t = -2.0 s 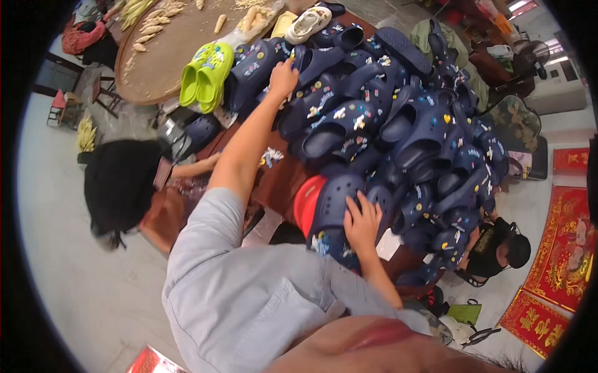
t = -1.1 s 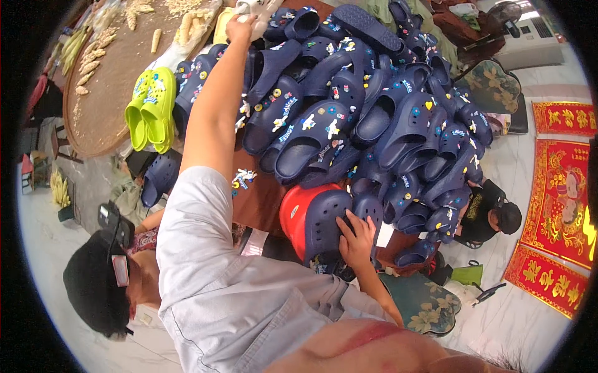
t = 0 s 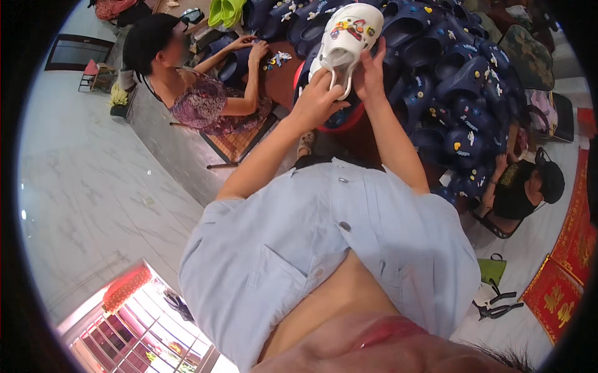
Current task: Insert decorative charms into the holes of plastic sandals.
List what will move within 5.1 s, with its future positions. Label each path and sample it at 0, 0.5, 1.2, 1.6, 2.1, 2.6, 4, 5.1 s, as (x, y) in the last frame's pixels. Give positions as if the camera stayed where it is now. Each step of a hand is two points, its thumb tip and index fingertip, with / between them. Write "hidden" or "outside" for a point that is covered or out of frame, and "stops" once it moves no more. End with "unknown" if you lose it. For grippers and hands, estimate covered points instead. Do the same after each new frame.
white clog: (348, 45) (335, 63) (301, 65) (297, 68) (290, 63) (292, 66) (314, 73) (322, 72)
red and white charm: (360, 23) (360, 23) (360, 23) (360, 23) (360, 23) (360, 23) (339, 57) (353, 66)
left hand: (348, 106)/(343, 92) (335, 97)/(299, 43) (302, 87)/(280, 52) (299, 89)/(281, 55) (287, 83)/(276, 52) (288, 84)/(282, 53) (304, 94)/(304, 59) (308, 91)/(314, 60)
right hand: (367, 51)/(380, 38) (363, 62)/(363, 37) (325, 67)/(333, 74) (328, 69)/(326, 76) (352, 74)/(347, 76) (346, 101)/(351, 97) (337, 66)/(348, 62) (358, 71)/(357, 67)

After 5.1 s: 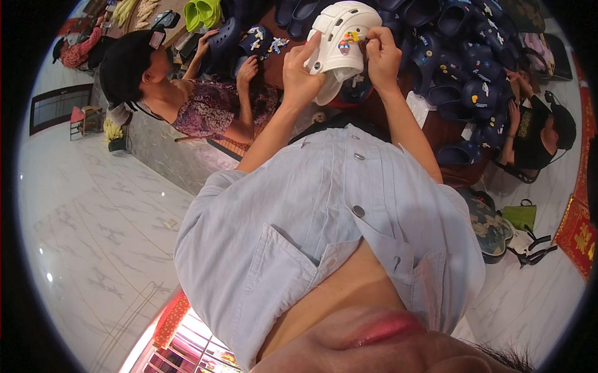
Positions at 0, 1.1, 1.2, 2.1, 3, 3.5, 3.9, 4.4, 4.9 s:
white clog: (340, 47) (316, 46) (321, 49) (315, 51) (336, 48) (338, 48) (327, 37) (329, 35) (331, 30)
green and yellow charm: (320, 26) (320, 26) (328, 39) (340, 52) hidden hidden hidden hidden hidden
long dark red charm: (307, 34) (307, 34) (307, 34) (307, 34) (345, 33) (350, 37) (333, 22) (330, 24) (331, 15)
left hand: (322, 70)/(321, 36) (307, 72)/(292, 40) (311, 75)/(296, 41) (306, 75)/(292, 42) (320, 71)/(315, 35) (326, 73)/(318, 37) (315, 63)/(306, 30) (315, 58)/(310, 29) (317, 54)/(310, 25)
right hand: (370, 40)/(368, 36) (344, 47)/(355, 48) (340, 32)/(356, 36) (353, 49)/(356, 51) (348, 40)/(358, 43) (360, 36)/(361, 38) (347, 39)/(348, 31) (343, 42)/(348, 34) (343, 37)/(348, 31)

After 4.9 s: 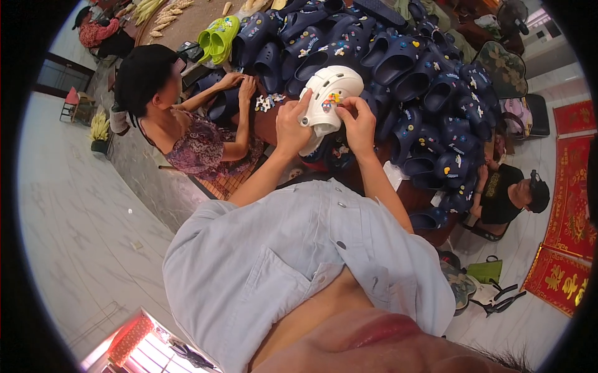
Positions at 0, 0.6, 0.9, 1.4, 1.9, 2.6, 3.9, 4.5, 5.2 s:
white clog: (329, 101) (328, 94) (311, 88) (325, 96) (322, 99) (328, 98) (339, 90) (309, 89) (318, 103)
long dark red charm: (341, 105) (346, 116) (341, 137) hidden hidden hidden hidden hidden hidden
yellow cartoon charm: (334, 97) (334, 97) (334, 97) (339, 99) (338, 101) (358, 103) hidden hidden hidden
round blue and red charm: (326, 106) (326, 106) (326, 106) (326, 106) (326, 106) (326, 106) (350, 96) (338, 140) hidden
left hand: (312, 121)/(313, 93) (313, 114)/(309, 84) (303, 107)/(293, 75) (308, 116)/(315, 90) (310, 121)/(315, 95) (313, 114)/(310, 79) (308, 114)/(315, 86) (296, 109)/(285, 74) (306, 114)/(307, 88)
right hand: (339, 110)/(345, 105) (347, 114)/(353, 111) (345, 134)/(346, 127) (341, 98)/(356, 101) (340, 96)/(346, 95) (363, 93)/(362, 91) (342, 97)/(346, 99) (336, 137)/(337, 138) (345, 145)/(352, 116)

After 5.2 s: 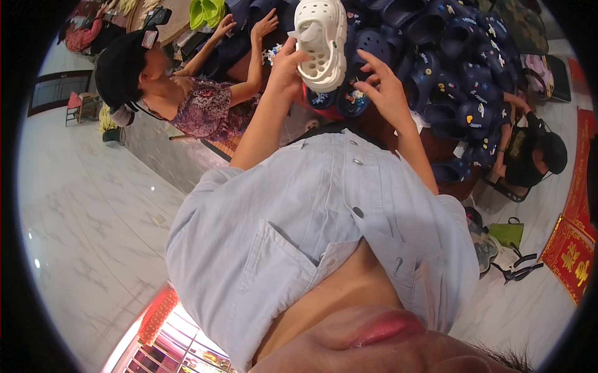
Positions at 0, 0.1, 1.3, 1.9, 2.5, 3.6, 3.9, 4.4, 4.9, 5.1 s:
white clog: (320, 42) (343, 42) (418, 134) (411, 127) (413, 122) stops
blue lettering charm: hidden hidden hidden hidden hidden (327, 78) (343, 76) (397, 54) (379, 39) (376, 37)
left hand: (311, 57)/(310, 32) (325, 56)/(323, 30) (317, 75)/(321, 67) (303, 101)/(306, 92) (333, 94)/(334, 92) (328, 83)/(326, 78) (339, 83)/(338, 77) (349, 73)/(351, 56) (350, 73)/(360, 52) (349, 73)/(359, 52)
right hand: (357, 86)/(362, 56) (351, 99)/(356, 61) (396, 127)/(406, 125) (390, 128)/(400, 115) (398, 87)/(400, 80) (334, 86)/(334, 80) (347, 82)/(347, 76) (397, 60)/(399, 60) (381, 42)/(384, 46) (380, 42)/(385, 46)

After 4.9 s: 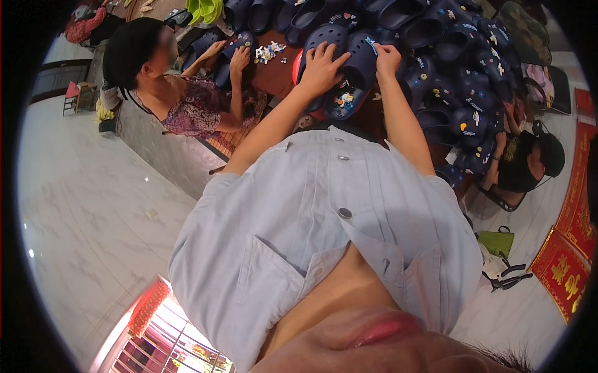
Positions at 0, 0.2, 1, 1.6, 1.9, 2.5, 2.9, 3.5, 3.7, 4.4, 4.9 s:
blue lettering charm: hidden hidden hidden hidden hidden (312, 87) (312, 87) (312, 87) (312, 88) (313, 84) (303, 78)
green and yellow charm: hidden hidden hidden hidden hidden hidden hidden (363, 78) (369, 78) (363, 83) (345, 99)
left hand: (341, 77)/(351, 55) (339, 77)/(351, 56) (343, 77)/(351, 57) (339, 93)/(339, 88) (330, 101)/(331, 97) (287, 83)/(297, 73) (302, 81)/(304, 72) (305, 82)/(308, 74) (312, 86)/(312, 74) (311, 88)/(309, 79) (297, 69)/(292, 71)
right hand: (374, 45)/(377, 49) (374, 45)/(379, 50) (375, 45)/(380, 49) (387, 85)/(388, 85) (369, 88)/(372, 84) (361, 91)/(360, 88) (358, 90)/(360, 84) (364, 85)/(363, 80) (369, 85)/(375, 77) (365, 90)/(373, 76) (349, 105)/(346, 94)

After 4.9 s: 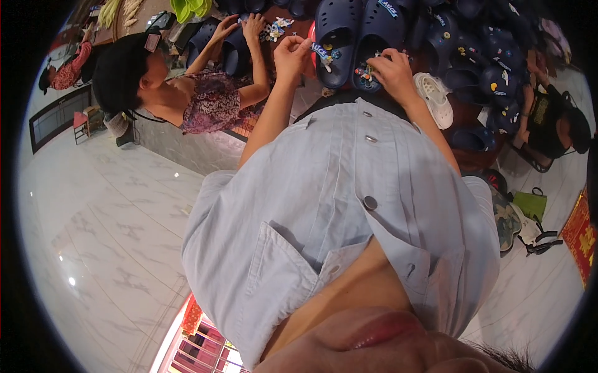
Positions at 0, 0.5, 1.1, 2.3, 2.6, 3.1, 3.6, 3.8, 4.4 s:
blue lettering charm: (320, 50) (301, 28) outside outside outside stops
left hand: (311, 42)/(307, 44) (293, 26)/(290, 25) outside outside outside outside outside outside (336, 13)/(329, 3)
right hand: (375, 73)/(371, 61) (384, 58)/(384, 51) (367, 52)/(359, 39) (370, 51)/(359, 39) (370, 50)/(360, 39) (372, 48)/(348, 35) (371, 49)/(349, 36) stops

